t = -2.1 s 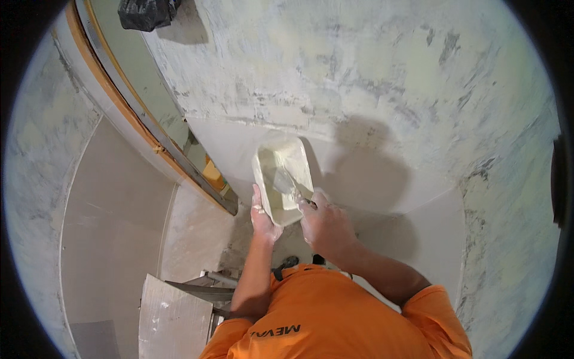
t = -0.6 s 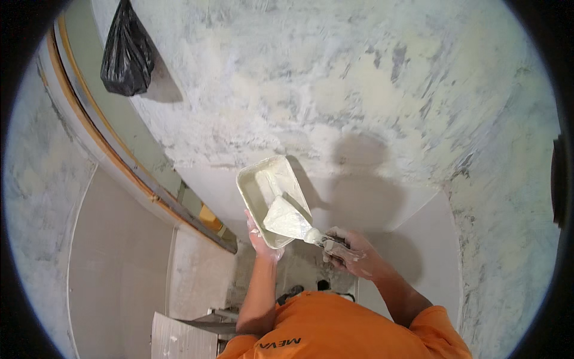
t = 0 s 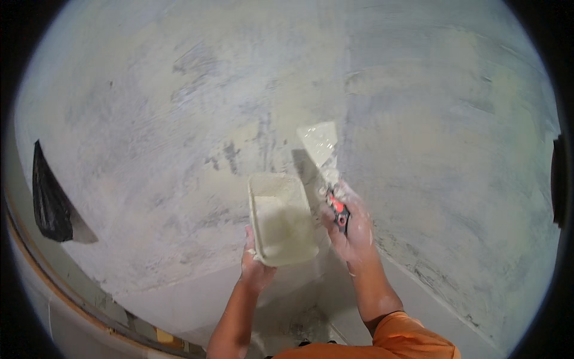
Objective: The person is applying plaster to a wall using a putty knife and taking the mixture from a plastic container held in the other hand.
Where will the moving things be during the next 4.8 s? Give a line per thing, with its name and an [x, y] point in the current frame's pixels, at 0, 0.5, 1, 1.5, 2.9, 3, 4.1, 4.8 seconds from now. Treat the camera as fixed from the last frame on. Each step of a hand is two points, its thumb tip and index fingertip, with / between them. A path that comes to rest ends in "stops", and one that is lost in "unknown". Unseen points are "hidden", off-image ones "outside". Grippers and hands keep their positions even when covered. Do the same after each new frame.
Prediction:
white rectangular plastic container: [282, 219] [330, 164] [227, 130] [240, 73] [196, 48] [201, 48] [180, 55] [225, 55]
putty knife with black and red handle: [329, 174] [446, 94] outside [362, 7] [270, 30] [278, 38] [324, 75] [312, 69]
left hand: [248, 228]/[271, 221] [281, 169]/[321, 166] [133, 149]/[211, 134] [140, 76]/[225, 85] [143, 56]/[196, 55] [144, 52]/[197, 52] [117, 54]/[179, 56] [172, 49]/[227, 56]
right hand: [341, 195]/[328, 182] [440, 99]/[434, 89] outside [362, 39]/[366, 9] [272, 42]/[281, 17] [282, 64]/[288, 37] [331, 92]/[338, 73] [317, 97]/[326, 71]

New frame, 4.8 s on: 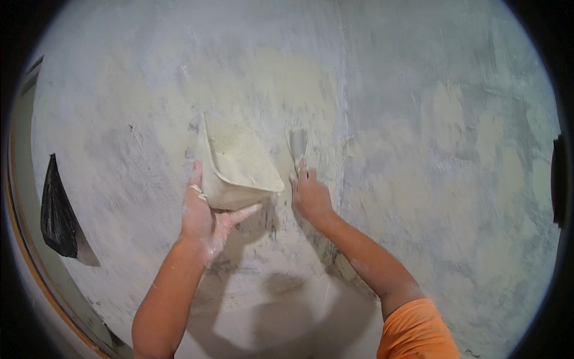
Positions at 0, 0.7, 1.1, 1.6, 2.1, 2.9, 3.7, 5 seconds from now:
white rectangular plastic container: [237, 166] [258, 173] [240, 157] [244, 177] [251, 170] [227, 199] [232, 246] [276, 252]
putty knife with black and red handle: [299, 160] [310, 132] [316, 166] [293, 138] [304, 168] [293, 233] [280, 264] [318, 184]
left hand: [207, 161]/[238, 162] [227, 172]/[253, 170] [210, 150]/[237, 153] [213, 177]/[234, 177] [223, 168]/[245, 168] [199, 204]/[221, 200] [207, 253]/[223, 247] [259, 261]/[267, 252]
right hand: [300, 182]/[309, 161] [309, 153]/[316, 134] [314, 179]/[319, 167] [286, 155]/[295, 140] [313, 181]/[315, 167] [296, 245]/[299, 230] [283, 283]/[285, 267] [318, 202]/[322, 185]

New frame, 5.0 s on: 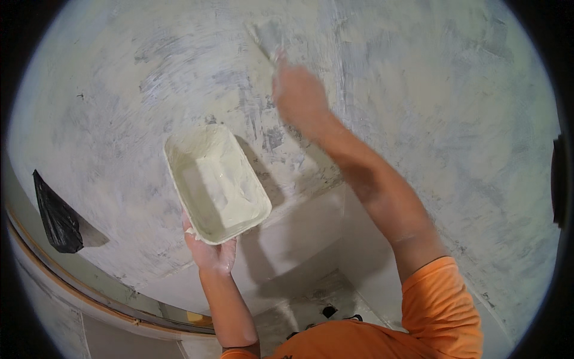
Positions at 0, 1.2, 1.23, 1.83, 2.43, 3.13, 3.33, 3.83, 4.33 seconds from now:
white rectangular plastic container: [216, 183] [220, 201] [221, 202] [202, 210] [187, 252] [168, 284] [181, 271] [210, 246] [175, 247]
putty knife with black and red handle: [275, 60] [291, 217] [292, 219] [262, 101] [252, 243] [191, 301] [205, 285] [250, 203] [239, 192]
left hand: [186, 206]/[205, 187] [195, 220]/[210, 204] [195, 221]/[209, 205] [178, 227]/[191, 212] [167, 265]/[178, 252] [153, 293]/[161, 282] [164, 280]/[173, 270] [185, 258]/[204, 249] [155, 262]/[166, 249]
right hand: [281, 88]/[286, 61] [295, 230]/[301, 219] [296, 230]/[302, 219] [259, 128]/[262, 106] [252, 258]/[254, 244] [202, 304]/[202, 299] [217, 287]/[215, 283] [257, 220]/[250, 221] [235, 209]/[239, 196]

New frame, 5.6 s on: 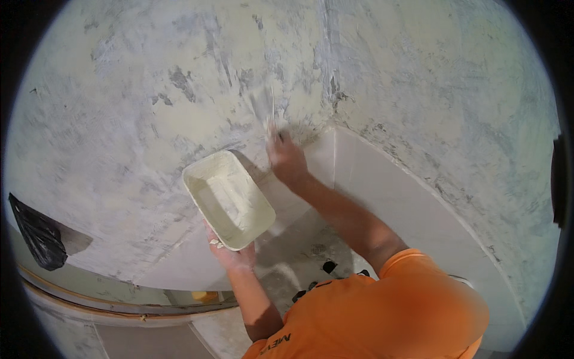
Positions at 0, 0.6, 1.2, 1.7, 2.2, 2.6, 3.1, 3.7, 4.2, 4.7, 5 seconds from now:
white rectangular plastic container: [228, 199] [188, 240] [219, 224] [205, 234] [175, 246] [208, 231] [172, 250] [191, 238] [329, 147] [383, 138] [366, 143]
putty knife with black and red handle: [271, 123] [233, 238] [263, 254] [257, 138] [253, 195] [267, 145] [255, 189] [249, 239] [399, 182] [412, 188] [401, 187]
left hand: [205, 224]/[217, 206] [166, 252]/[179, 238] [192, 234]/[209, 224] [174, 252]/[190, 236] [155, 264]/[163, 247] [188, 250]/[198, 235] [155, 267]/[163, 253] [165, 253]/[179, 235] [283, 156]/[306, 141] [352, 133]/[367, 127] [335, 137]/[350, 135]
right hand: [272, 149]/[274, 131] [239, 258]/[237, 238] [275, 261]/[270, 261] [255, 164]/[256, 150] [256, 217]/[261, 199] [264, 164]/[269, 150] [251, 206]/[257, 194] [259, 258]/[261, 240] [425, 212]/[427, 186] [429, 213]/[423, 200] [419, 199]/[403, 190]

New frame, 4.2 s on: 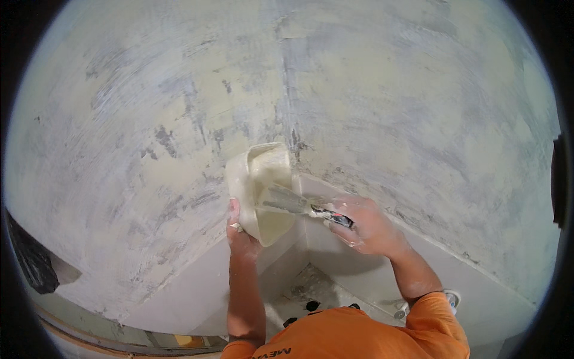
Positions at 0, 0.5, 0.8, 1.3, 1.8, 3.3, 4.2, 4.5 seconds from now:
white rectangular plastic container: [261, 191] [308, 175] [297, 181] [232, 144] [47, 108] [201, 26] [192, 28] [211, 34]
putty knife with black and red handle: [306, 208] [332, 209] [321, 210] [282, 113] outside [291, 83] [299, 21] [293, 43]
left hand: [228, 202]/[246, 189] [279, 177]/[294, 168] [270, 181]/[285, 176] [177, 152]/[229, 143] unknown
right hand: [334, 226]/[329, 207] [351, 226]/[345, 216] [337, 217]/[325, 212] [325, 130]/[293, 141] outside [291, 93]/[292, 84] [309, 32]/[314, 38] [300, 50]/[305, 55]

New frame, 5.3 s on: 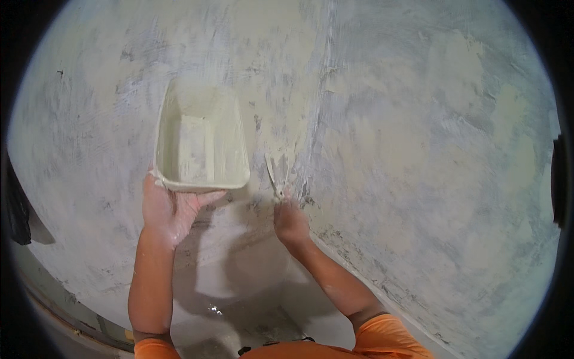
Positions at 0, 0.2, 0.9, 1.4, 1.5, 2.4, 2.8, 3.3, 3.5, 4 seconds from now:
white rectangular plastic container: [201, 137] [245, 131] [257, 135] [264, 200] [258, 196] [308, 262] [295, 281] [270, 296] [251, 303] [193, 302]
putty knife with black and red handle: [282, 188] [337, 170] [316, 217] [320, 141] [314, 182] [338, 266] [336, 291] [336, 287] [314, 297] [240, 312]
left hand: [170, 155]/[202, 142] [199, 151]/[234, 137] [219, 148]/[244, 136] [241, 212]/[255, 196] [237, 217]/[248, 202] [302, 275]/[299, 265] [293, 298]/[288, 284] [262, 322]/[256, 303] [235, 326]/[231, 308] [172, 316]/[175, 301]
right hand: [282, 203]/[289, 188] [340, 180]/[344, 180] [321, 229]/[324, 230] [321, 164]/[323, 154] [309, 205]/[313, 195] [345, 268]/[336, 269] [346, 295]/[340, 290] [346, 295]/[339, 286] [325, 305]/[318, 293] [253, 319]/[248, 311]

